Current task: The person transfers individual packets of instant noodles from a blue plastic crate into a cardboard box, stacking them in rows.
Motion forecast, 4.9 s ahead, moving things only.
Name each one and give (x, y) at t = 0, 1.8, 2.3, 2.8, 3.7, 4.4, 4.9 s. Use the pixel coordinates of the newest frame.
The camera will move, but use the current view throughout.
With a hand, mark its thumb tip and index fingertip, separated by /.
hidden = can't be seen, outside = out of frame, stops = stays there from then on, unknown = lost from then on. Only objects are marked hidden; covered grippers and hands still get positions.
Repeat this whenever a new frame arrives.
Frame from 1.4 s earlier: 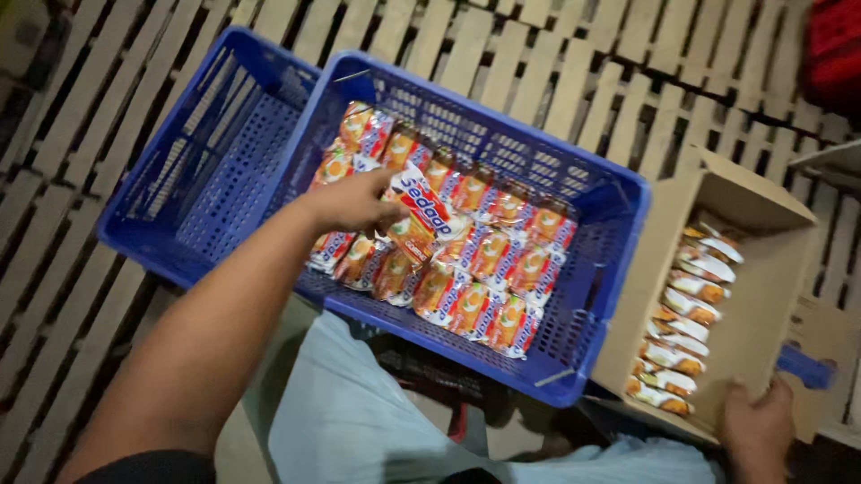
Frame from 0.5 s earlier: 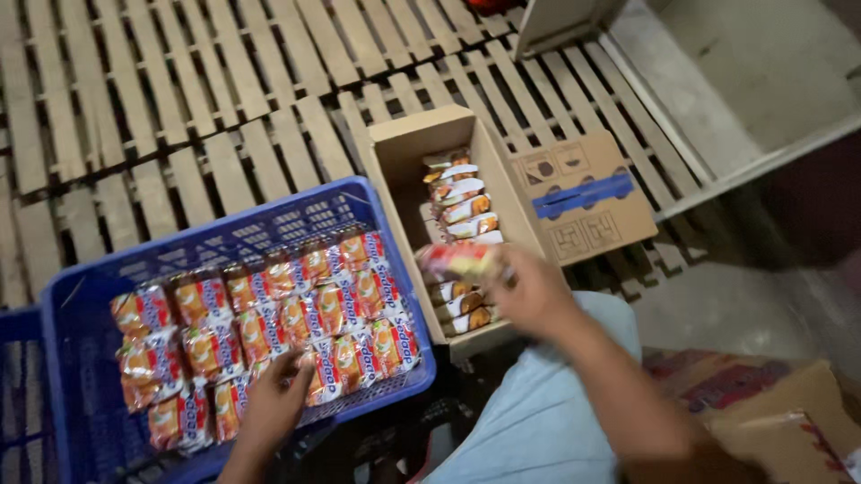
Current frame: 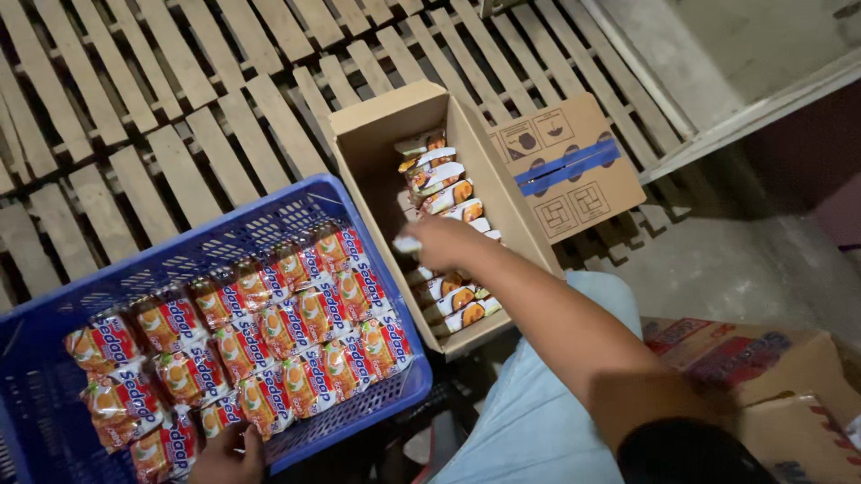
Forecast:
Sedaap instant noodle packet: (168, 323) (168, 323) (174, 312) (106, 327) (345, 329) (484, 226) (389, 205)
left hand: (255, 433)/(255, 433) (183, 358)/(185, 334) (163, 308)/(165, 306) (76, 333)/(65, 340) (305, 327)/(327, 321) (310, 414)/(299, 410) unknown

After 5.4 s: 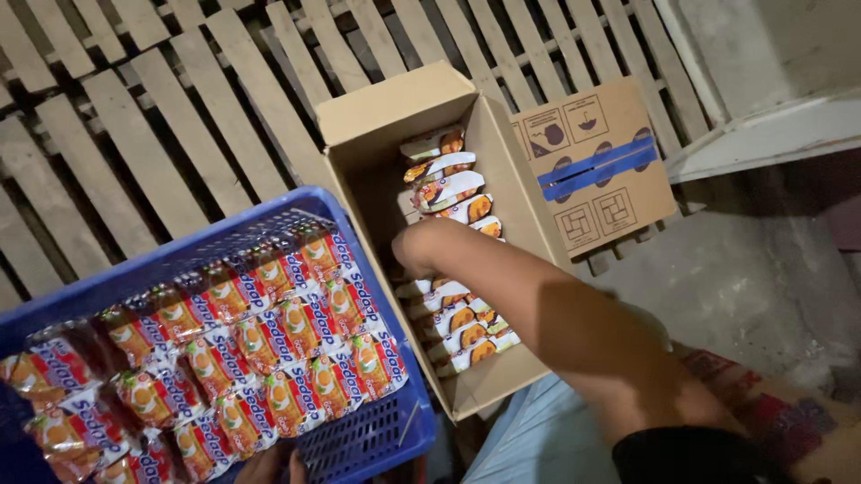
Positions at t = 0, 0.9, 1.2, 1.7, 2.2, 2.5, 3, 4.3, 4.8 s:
Sedaap instant noodle packet: (159, 397) (159, 397) (159, 397) (159, 397) (161, 380) (150, 376) (75, 435) (477, 198) (388, 227)
left hand: (296, 461)/(295, 451) (306, 452)/(301, 438) (310, 463)/(313, 451) (143, 413)/(141, 393) (181, 369)/(169, 348) (147, 394)/(135, 381) (68, 447)/(72, 433) unknown
right hand: (426, 280)/(434, 277) (554, 275)/(562, 227) (558, 259)/(568, 221) unknown

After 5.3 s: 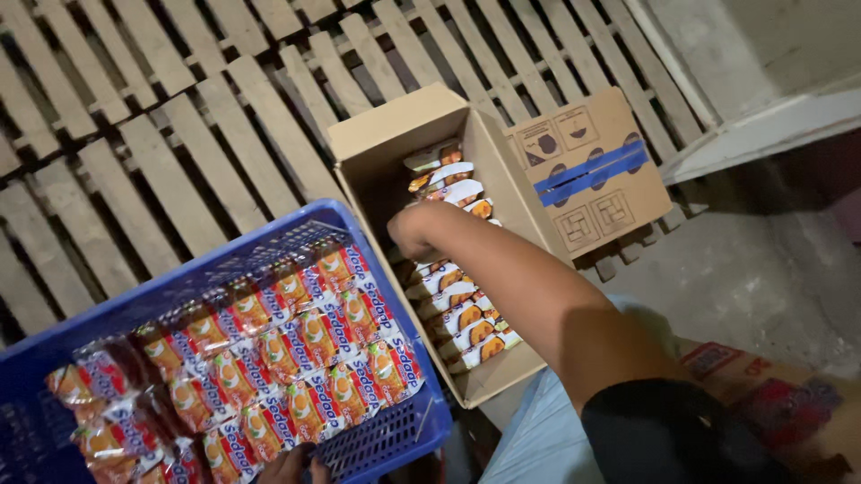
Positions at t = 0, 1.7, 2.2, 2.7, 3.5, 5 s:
Sedaap instant noodle packet: (91, 379) (91, 379) (83, 370) (68, 425) (363, 370) hidden
left hand: (321, 464)/(317, 455) (108, 395)/(94, 401) (131, 385)/(63, 393) (37, 441)/(68, 416) (333, 383)/(330, 375) (299, 462)/(296, 454)

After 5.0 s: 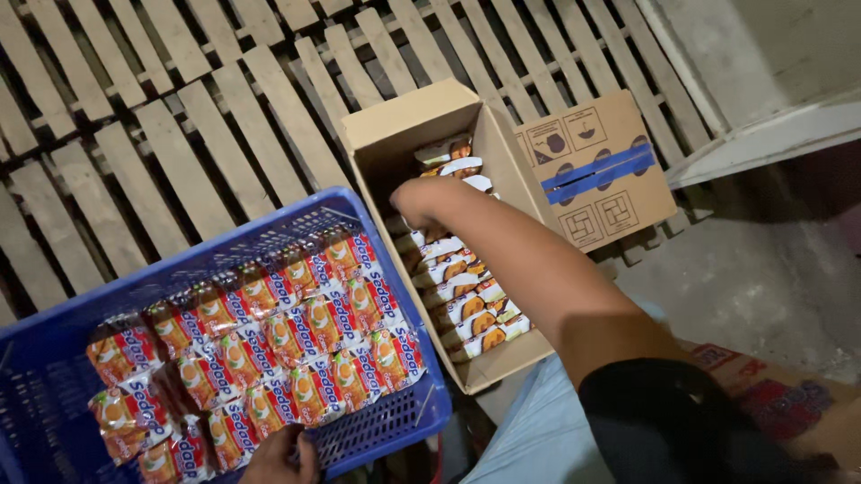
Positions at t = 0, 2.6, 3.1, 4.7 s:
Sedaap instant noodle packet: (131, 414) (59, 424) (324, 366) hidden
left hand: (306, 439)/(303, 431) outside/(25, 400) (311, 385)/(315, 374) (318, 426)/(316, 428)
right hand: (433, 242)/(417, 229) (535, 249)/(556, 214) (379, 432)/(335, 429) (428, 206)/(428, 208)

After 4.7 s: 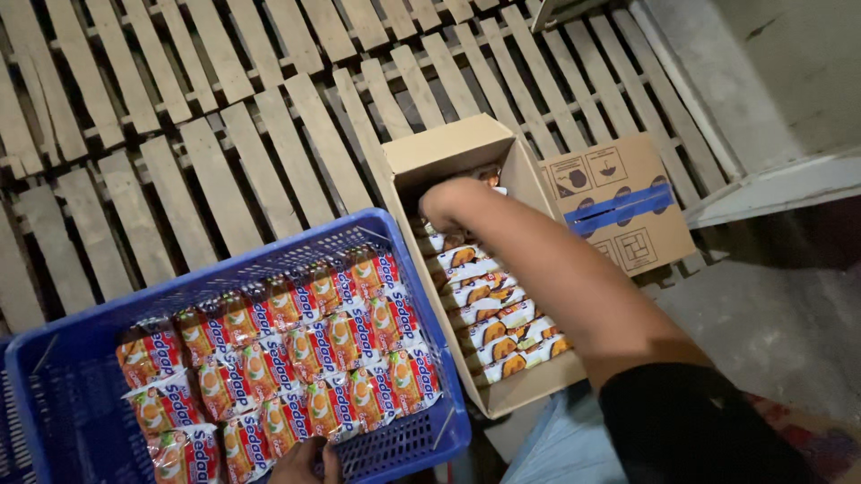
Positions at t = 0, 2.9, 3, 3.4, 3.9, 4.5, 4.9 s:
Sedaap instant noodle packet: (151, 355) (140, 397) (178, 405) (390, 423) (540, 237) (414, 195) (421, 197)
left hand: (334, 446)/(331, 449) (161, 404)/(103, 373) (199, 410)/(145, 383) (375, 410)/(363, 380) (346, 435)/(322, 429) (337, 437)/(327, 430) (334, 447)/(323, 434)

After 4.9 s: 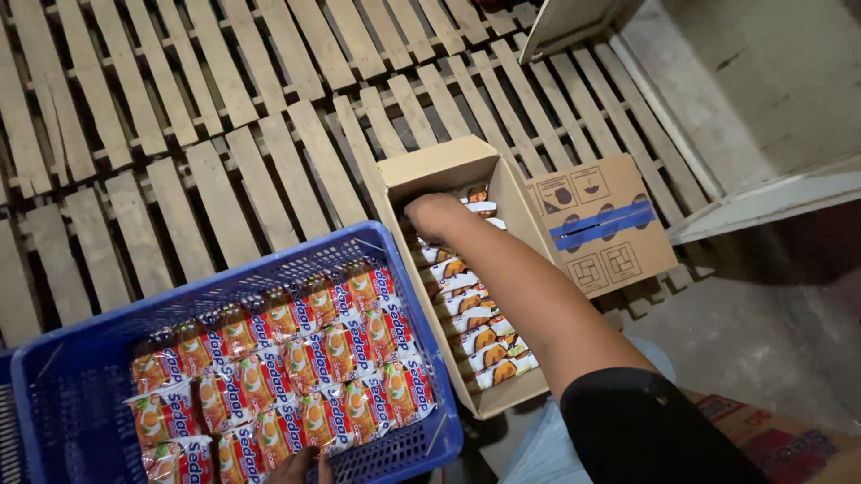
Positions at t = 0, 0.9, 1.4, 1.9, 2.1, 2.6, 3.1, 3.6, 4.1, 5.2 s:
Sedaap instant noodle packet: (417, 216) (432, 219) (433, 217) (420, 220) (417, 225) (440, 216) (430, 222) (430, 222) (430, 222) hidden
left hand: (330, 462)/(319, 450) (330, 463)/(322, 459) (330, 465)/(322, 457) (327, 460)/(323, 460) (328, 462)/(323, 460) (325, 467)/(321, 457) (326, 464)/(322, 460) (322, 456)/(318, 455) (316, 476)/(312, 467) (156, 387)/(159, 377)
right hand: (434, 246)/(421, 234) (439, 262)/(416, 229) (440, 264)/(422, 234) (425, 241)/(420, 235) (427, 241)/(414, 229) (434, 256)/(412, 228) (436, 273)/(453, 230) (464, 256)/(490, 218) (522, 178)/(501, 146) unknown

